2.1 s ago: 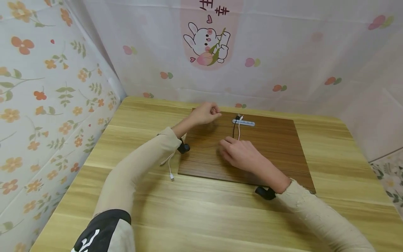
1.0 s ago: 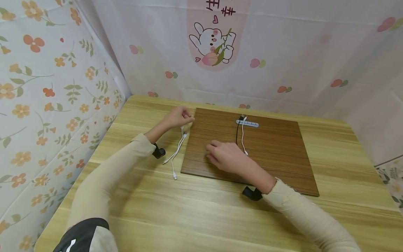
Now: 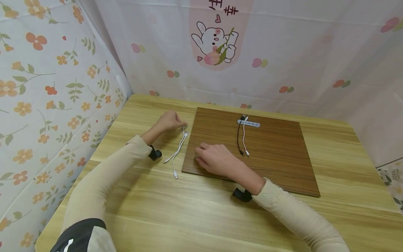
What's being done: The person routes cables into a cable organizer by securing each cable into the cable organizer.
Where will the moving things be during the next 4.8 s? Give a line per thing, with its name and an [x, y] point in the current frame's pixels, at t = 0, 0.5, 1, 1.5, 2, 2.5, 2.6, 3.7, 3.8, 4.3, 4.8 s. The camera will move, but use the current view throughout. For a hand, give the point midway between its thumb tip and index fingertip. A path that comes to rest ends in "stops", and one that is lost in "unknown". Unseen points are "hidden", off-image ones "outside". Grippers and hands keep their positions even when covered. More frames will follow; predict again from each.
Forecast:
short white charging cable: [179, 146] [179, 146] [179, 146] [177, 143] [174, 143] [172, 143] [172, 143] [172, 141] [173, 140] [175, 139] [178, 138]
right hand: [200, 159] [196, 161] [185, 162] [171, 161] [166, 166] [165, 164] [165, 164] [166, 160] [166, 160] [171, 160] [175, 159]

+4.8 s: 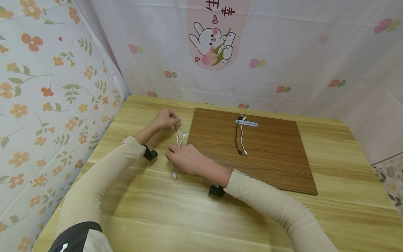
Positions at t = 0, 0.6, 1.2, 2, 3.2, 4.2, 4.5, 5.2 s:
short white charging cable: [178, 138] [184, 136] [190, 135] [201, 133] [216, 133] [224, 133] [227, 133] [231, 133]
left hand: [181, 122] [185, 119] [190, 118] [201, 115] [215, 113] [226, 114] [228, 114] [233, 114]
right hand: [173, 159] [181, 158] [187, 157] [199, 156] [215, 156] [222, 157] [225, 157] [229, 158]

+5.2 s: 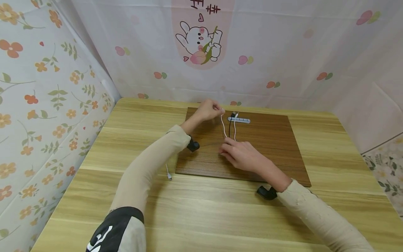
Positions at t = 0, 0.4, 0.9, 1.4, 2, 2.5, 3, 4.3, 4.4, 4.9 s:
short white charging cable: [224, 131] [227, 131] [230, 131] [233, 131] [236, 130] [237, 129] [239, 129] stops
left hand: [225, 112] [228, 112] [231, 112] [234, 111] [241, 112] stops
right hand: [224, 155] [226, 156] [229, 155] [231, 154] [231, 153] [232, 152] [236, 151] [241, 150] stops

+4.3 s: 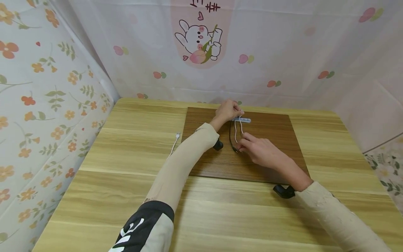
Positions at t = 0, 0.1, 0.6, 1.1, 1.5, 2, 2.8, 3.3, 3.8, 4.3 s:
left hand: [245, 113] [245, 113] [244, 113] [244, 113] [244, 114] [245, 112] [240, 112] [234, 114] [228, 118] [213, 120]
right hand: [242, 150] [242, 150] [243, 148] [244, 149] [244, 150] [245, 151] [243, 151] [238, 151] [231, 152] [225, 153]

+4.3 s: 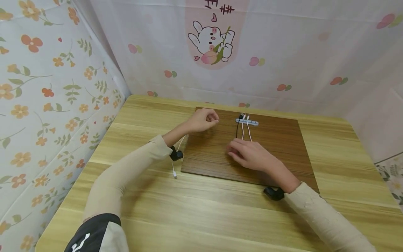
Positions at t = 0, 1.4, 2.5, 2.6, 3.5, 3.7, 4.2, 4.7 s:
short white charging cable: [174, 161] [174, 154] [173, 153] [173, 153] [171, 150] stops
left hand: [220, 121] [187, 129] [186, 134] stops
right hand: [231, 154] [194, 168] [177, 174] [177, 175] [171, 172] [169, 172] stops

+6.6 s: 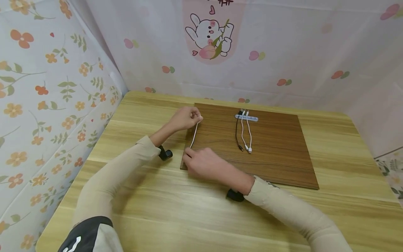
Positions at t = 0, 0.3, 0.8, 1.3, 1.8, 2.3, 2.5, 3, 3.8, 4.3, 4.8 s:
short white charging cable: [193, 141] [199, 139] [207, 136] [214, 135] [221, 133] [229, 133] [230, 132] [236, 132] [241, 130] [246, 130] [249, 130]
left hand: [203, 119] [208, 117] [215, 115] [222, 114] [228, 113] [235, 112] [238, 111] [241, 110] [248, 107] [250, 107] [253, 109]
right hand: [190, 163] [196, 162] [206, 159] [214, 156] [221, 153] [229, 152] [232, 151] [238, 151] [245, 148] [252, 146] [256, 145]

